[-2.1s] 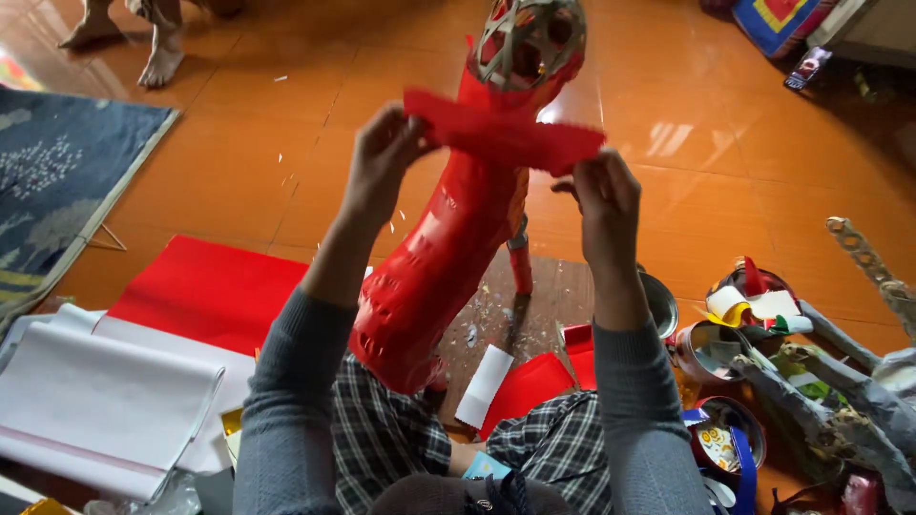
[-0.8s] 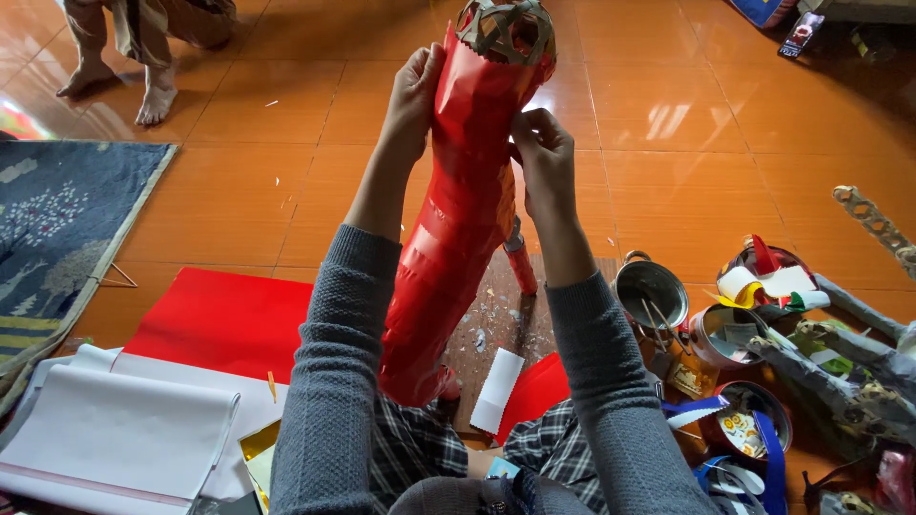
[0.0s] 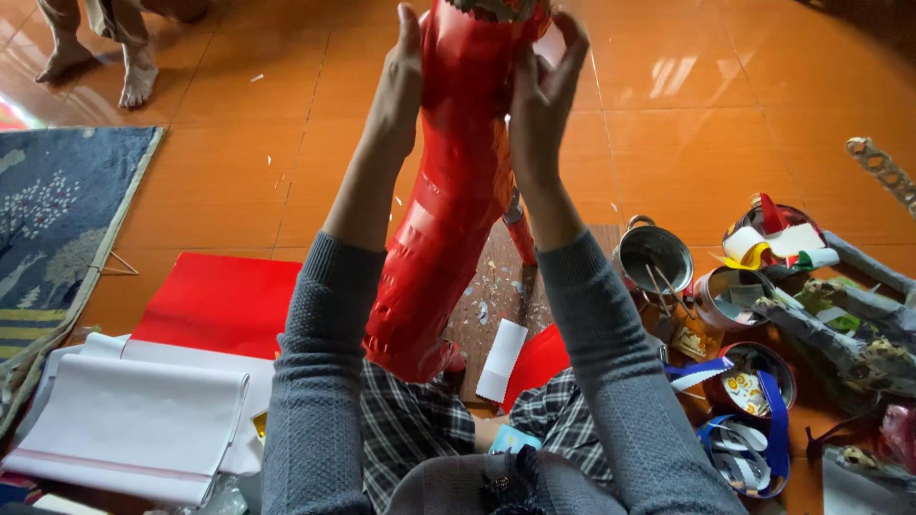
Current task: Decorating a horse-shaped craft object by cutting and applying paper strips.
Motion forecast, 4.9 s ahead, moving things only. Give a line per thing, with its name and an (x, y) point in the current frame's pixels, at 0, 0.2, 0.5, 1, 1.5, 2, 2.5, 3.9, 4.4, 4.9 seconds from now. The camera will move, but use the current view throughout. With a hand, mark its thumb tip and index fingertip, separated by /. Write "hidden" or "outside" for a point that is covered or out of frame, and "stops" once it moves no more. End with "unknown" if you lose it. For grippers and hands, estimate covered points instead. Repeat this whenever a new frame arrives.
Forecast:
red paper horse on a bamboo frame: (451, 207) (451, 207) (451, 207) (467, 201) (527, 134) (515, 143) (479, 158) (483, 137) stops
left hand: (401, 4)/(458, 20) (379, 17)/(384, 55) (304, 185)/(327, 183) (454, 374)/(449, 359) (397, 268)/(400, 261) (480, 288)/(464, 262) (459, 286)/(444, 260) (478, 361)/(478, 366) (480, 368)/(482, 364) (485, 361)/(484, 368)
right hand: (527, 48)/(548, 19) (521, 42)/(548, 15) (543, 151)/(535, 149) (513, 234)/(507, 216) (528, 254)/(531, 231) (448, 236)/(469, 222) (520, 267)/(547, 236) (502, 380)/(494, 370) (492, 386)/(491, 375) (505, 367)/(499, 360)

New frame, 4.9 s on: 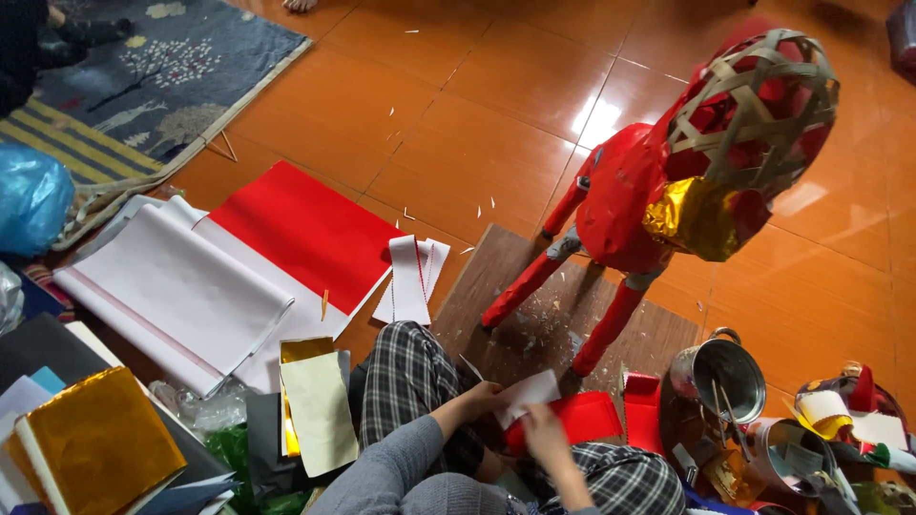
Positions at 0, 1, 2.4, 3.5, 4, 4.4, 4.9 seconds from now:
red paper strip with white back: (528, 396) (515, 391) (513, 360) (510, 374) (515, 367) (515, 368) (536, 345)
thin glue stick: hidden (720, 384) (539, 371) (537, 374) (545, 355) (527, 370) (564, 376)
left hand: (515, 398)/(510, 403) (491, 393)/(504, 383) (501, 376)/(501, 362) (497, 381)/(494, 384) (503, 382)/(505, 380) (506, 383)/(508, 378) (526, 342)/(536, 338)
right hand: (533, 413)/(528, 403) (719, 424)/(721, 410) (552, 407)/(549, 391) (546, 412)/(544, 398) (541, 373)/(546, 387) (533, 403)/(532, 390) (569, 417)/(566, 405)

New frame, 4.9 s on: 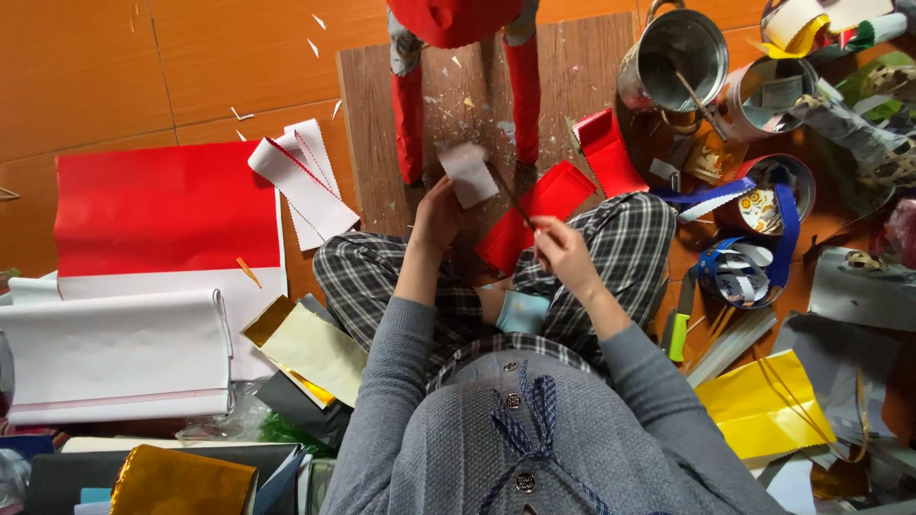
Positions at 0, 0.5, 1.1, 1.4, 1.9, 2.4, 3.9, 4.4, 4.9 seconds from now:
red paper strip with white back: (468, 175) (475, 170) (476, 192) (472, 221) (460, 232) (453, 223) (443, 198) (442, 193) (462, 182)
thin glue stick: (510, 195) (647, 121) hidden hidden hidden hidden hidden hidden hidden
left hand: (455, 181)/(463, 168) (451, 172)/(465, 157) (460, 195)/(477, 193) (453, 219)/(440, 195) (439, 243)/(436, 238) (429, 244)/(415, 224) (403, 220)/(399, 215) (382, 217)/(382, 213) (390, 208)/(388, 207)
right hand: (534, 232)/(526, 221) (649, 148)/(647, 141) (498, 211)/(496, 202) (492, 212)/(489, 209) (486, 212)/(481, 216) (477, 211)/(474, 209) (495, 184)/(492, 178) (505, 176)/(500, 170) (529, 158)/(525, 151)

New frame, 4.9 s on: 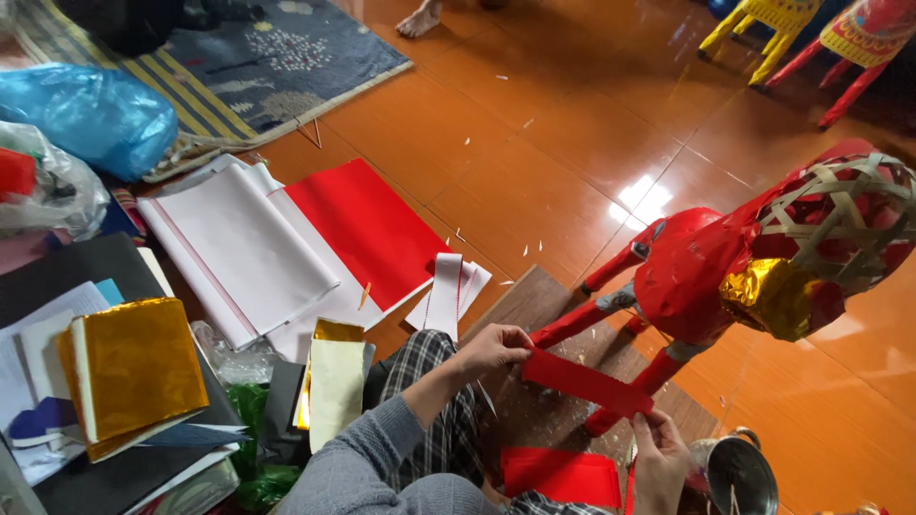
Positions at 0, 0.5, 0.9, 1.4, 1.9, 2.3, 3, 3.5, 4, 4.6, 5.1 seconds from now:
red paper strip with white back: (587, 385) (572, 377) (579, 384) (582, 385) (582, 391) (590, 388) (592, 389) (593, 390) (591, 393) (589, 381) (640, 391)
left hand: (531, 354)/(531, 352) (518, 351)/(517, 350) (526, 357)/(525, 355) (528, 358)/(527, 357) (528, 362)/(527, 360) (534, 359)/(534, 357) (535, 360)/(534, 359) (535, 360)/(533, 360) (533, 363)/(532, 361) (536, 353)/(536, 351) (581, 352)/(584, 346)
right hand: (639, 414)/(638, 409) (625, 403)/(625, 399) (632, 411)/(631, 406) (633, 415)/(634, 413) (636, 422)/(638, 418) (645, 419)/(646, 414) (645, 417)/(644, 416) (644, 417)/(645, 417) (643, 421)/(641, 418) (637, 417)/(641, 409) (705, 436)/(712, 434)

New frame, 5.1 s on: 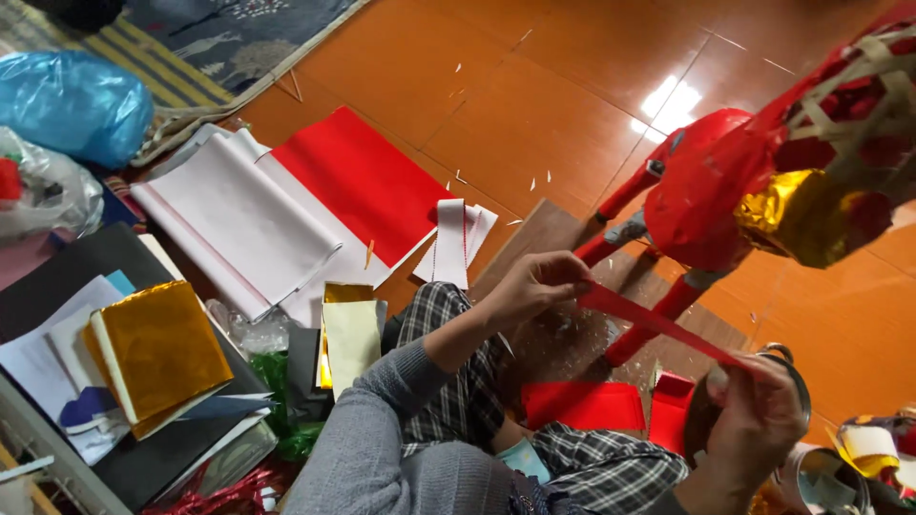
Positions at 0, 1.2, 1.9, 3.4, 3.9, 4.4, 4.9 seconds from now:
red paper strip with white back: (655, 323) outside outside outside outside (790, 63) (788, 91)
left hand: (587, 290)/(590, 282) outside outside outside (808, 47)/(812, 37) (774, 94)/(809, 60) (773, 110)/(806, 72)
right hand: (730, 363)/(737, 361) outside outside outside outside outside (910, 187)/(897, 132)

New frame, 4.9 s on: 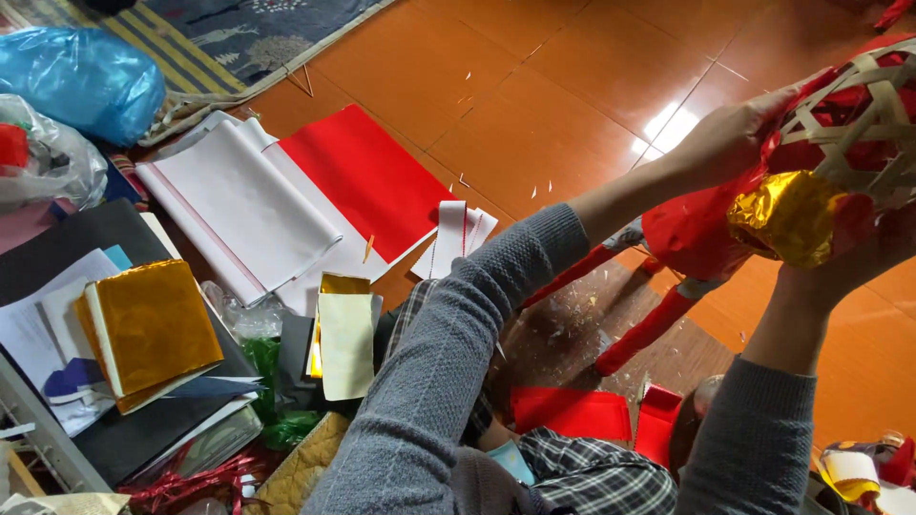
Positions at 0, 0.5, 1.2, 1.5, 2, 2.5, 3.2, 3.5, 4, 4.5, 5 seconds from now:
left hand: (778, 127)/(811, 92) (777, 127)/(801, 87) (823, 96)/(838, 57) (820, 105)/(835, 66) (753, 121)/(759, 88) (516, 240)/(524, 240) (481, 278)/(487, 281) (491, 285)/(494, 288) (500, 294)/(503, 296) (502, 309)/(500, 309) (507, 366)/(500, 372)
right hand: (909, 199)/(898, 147) (884, 202)/(885, 162) (905, 209)/(894, 153) (893, 198)/(890, 140) (878, 220)/(867, 182) (671, 330)/(663, 319) (558, 360)/(558, 355) (525, 369)/(550, 345) (518, 378)/(546, 343) (516, 367)/(537, 334) (535, 366)/(553, 349)

